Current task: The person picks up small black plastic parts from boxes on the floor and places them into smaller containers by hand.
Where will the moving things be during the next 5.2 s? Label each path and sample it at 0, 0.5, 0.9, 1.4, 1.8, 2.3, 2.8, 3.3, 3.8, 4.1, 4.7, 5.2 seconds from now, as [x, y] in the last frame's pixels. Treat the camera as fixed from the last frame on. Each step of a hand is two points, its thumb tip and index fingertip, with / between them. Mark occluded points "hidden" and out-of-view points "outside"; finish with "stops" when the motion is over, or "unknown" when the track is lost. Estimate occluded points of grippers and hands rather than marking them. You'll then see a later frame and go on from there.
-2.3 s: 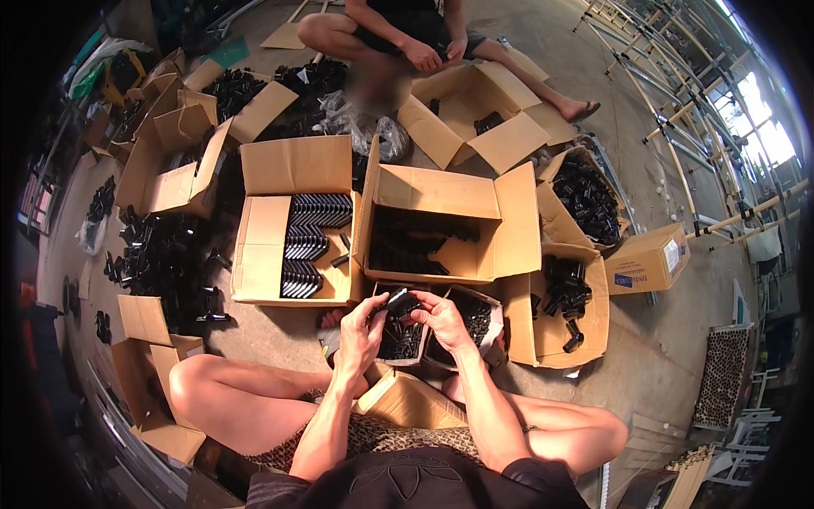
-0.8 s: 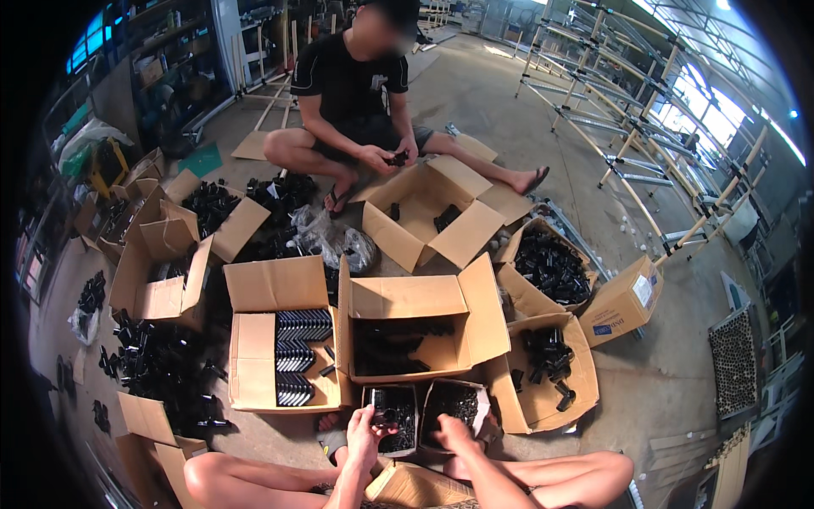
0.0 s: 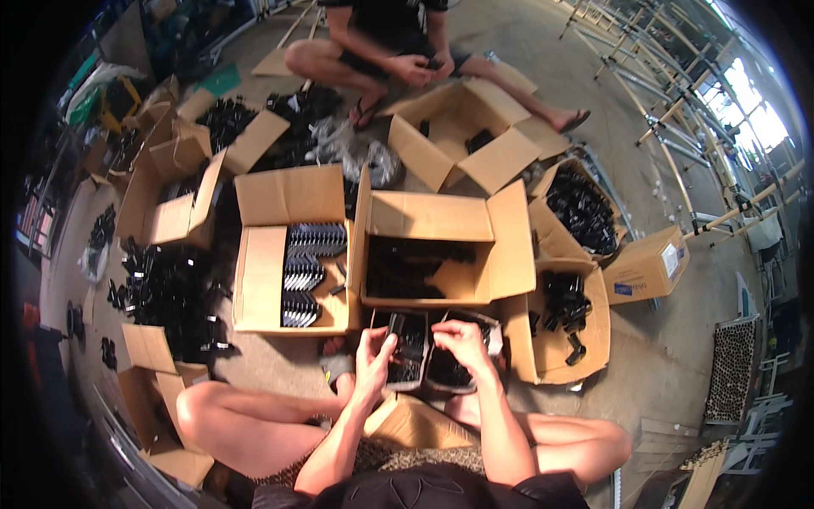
black pipe joint clamp: [396, 332] [399, 330] [396, 329] [393, 327] [392, 326] [389, 324] [392, 325] [396, 326] [400, 337] [445, 318] hidden hidden
right hand: [437, 337]/[435, 331] [409, 341]/[411, 335] [405, 341]/[407, 335] [403, 338]/[405, 337] [404, 330]/[408, 333] [400, 335]/[404, 331] [402, 336]/[405, 335] [405, 333]/[407, 336] [400, 346]/[403, 361] [457, 318]/[445, 332] [448, 286]/[451, 280] [445, 293]/[444, 290]

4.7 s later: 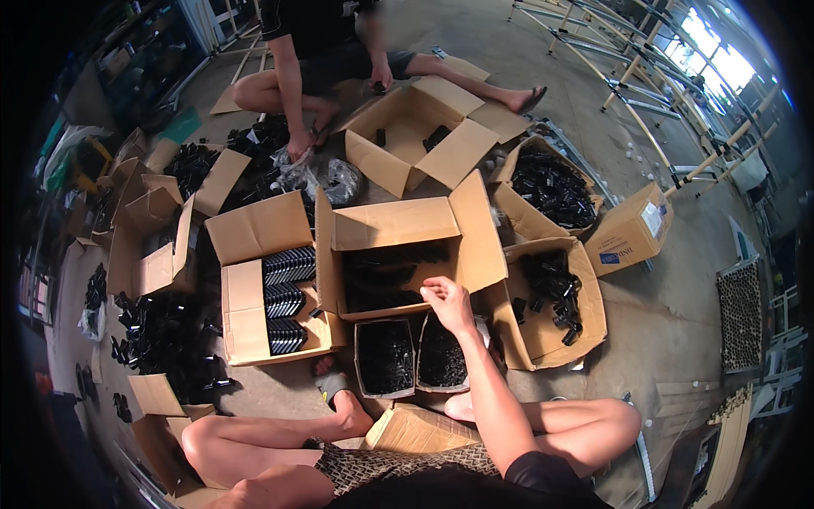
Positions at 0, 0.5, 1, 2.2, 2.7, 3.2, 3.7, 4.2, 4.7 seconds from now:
black pipe joint clamp: [315, 310] [315, 310] [320, 296] [363, 360] [378, 346] [369, 330] [385, 335] [377, 336] [397, 345]
right hand: [424, 289]/[427, 283] [427, 297]/[426, 294] [416, 281]/[424, 278] [358, 334]/[359, 346] [392, 330]/[393, 340] [392, 382]/[389, 366] [394, 380]/[393, 374] [395, 376]/[396, 371] [397, 338]/[400, 331]

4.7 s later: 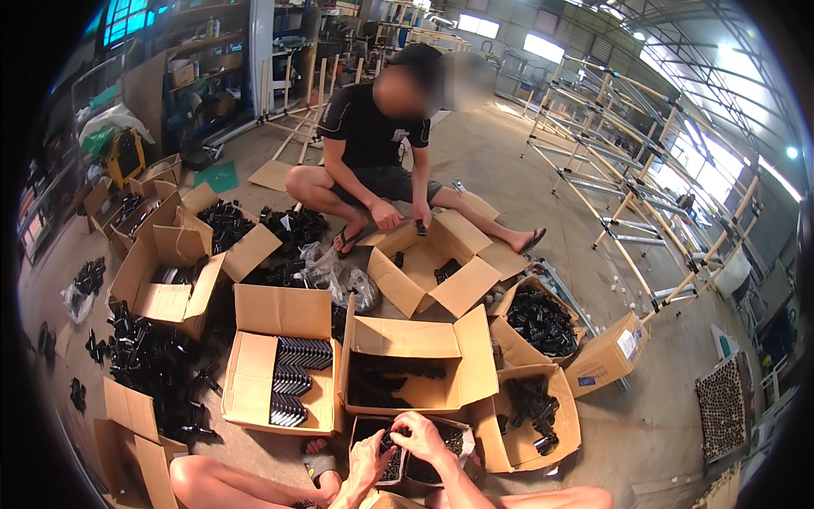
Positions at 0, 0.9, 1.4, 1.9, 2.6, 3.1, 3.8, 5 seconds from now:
black pipe joint clamp: [388, 440] [383, 444] [384, 433] [379, 434] [376, 428] [379, 428] [378, 432] [401, 461]
left hand: [393, 449]/[380, 432] [392, 450]/[383, 434] [386, 443]/[376, 428] [382, 440]/[371, 431] [370, 431]/[365, 424] [373, 434]/[366, 424] [368, 431]/[372, 432] [389, 444]/[383, 444]
right hand: [392, 433]/[395, 428] [388, 439]/[391, 428] [390, 443]/[380, 436] [388, 442]/[381, 431] [386, 441]/[381, 426] [383, 440]/[379, 424] [418, 442]/[420, 440] [416, 460]/[418, 458]

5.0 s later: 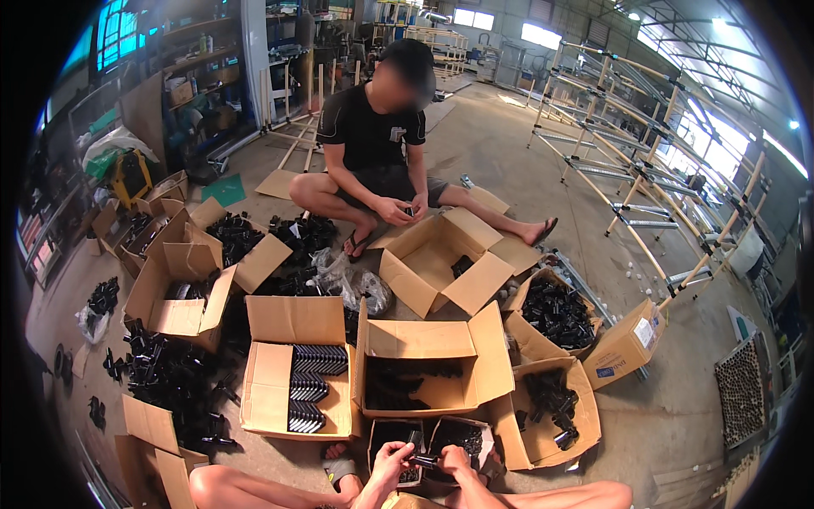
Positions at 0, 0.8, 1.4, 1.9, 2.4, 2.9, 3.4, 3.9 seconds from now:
black pipe joint clamp: [424, 461] [405, 432] stops
left hand: [410, 445]/[405, 445] [402, 438]/[392, 435] stops
right hand: [439, 459]/[441, 457] [410, 441]/[409, 437] [408, 438]/[406, 437] [408, 436]/[406, 440] [410, 437]/[409, 439] [408, 439]/[408, 439] [407, 434]/[406, 440] [406, 442]/[406, 441]

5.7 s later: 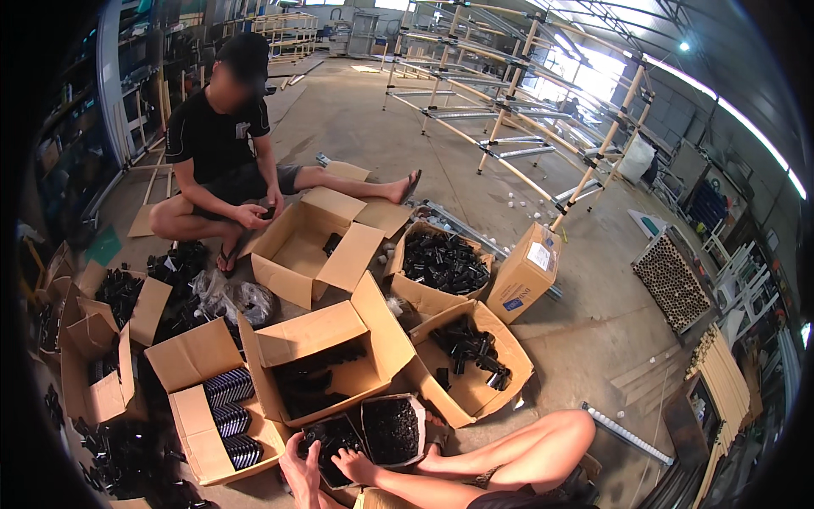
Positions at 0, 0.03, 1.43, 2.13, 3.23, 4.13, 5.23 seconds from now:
black pipe joint clamp: [310, 442] [310, 441] [334, 438] [341, 443] [333, 428] [313, 427] [337, 434]
left hand: [319, 446]/[306, 437] [318, 444]/[305, 436] [336, 447]/[321, 436] [347, 448]/[335, 434] [329, 437]/[321, 429] [306, 433]/[310, 428] [329, 438]/[325, 436]
right hand: [340, 461]/[339, 458] [340, 461]/[340, 459] [353, 439]/[351, 427] [341, 437]/[345, 435] [342, 433]/[335, 428] [379, 423]/[381, 422] [363, 425]/[361, 422]

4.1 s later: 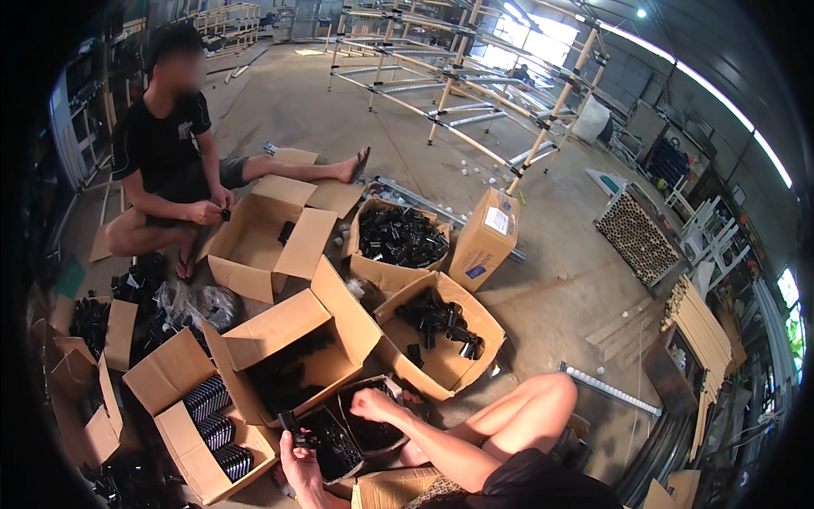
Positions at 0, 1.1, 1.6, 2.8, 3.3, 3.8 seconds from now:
black pipe joint clamp: [293, 426] [317, 430] [316, 426] [309, 426] stops
left hand: [286, 434]/[290, 428] [310, 435]/[306, 433] [315, 434]/[306, 430] [312, 435]/[302, 432] stops
right hand: [356, 411]/[358, 410] [340, 416]/[338, 413] [325, 429]/[324, 424] [319, 426]/[323, 426] [314, 428]/[317, 429] [314, 431]/[318, 429]

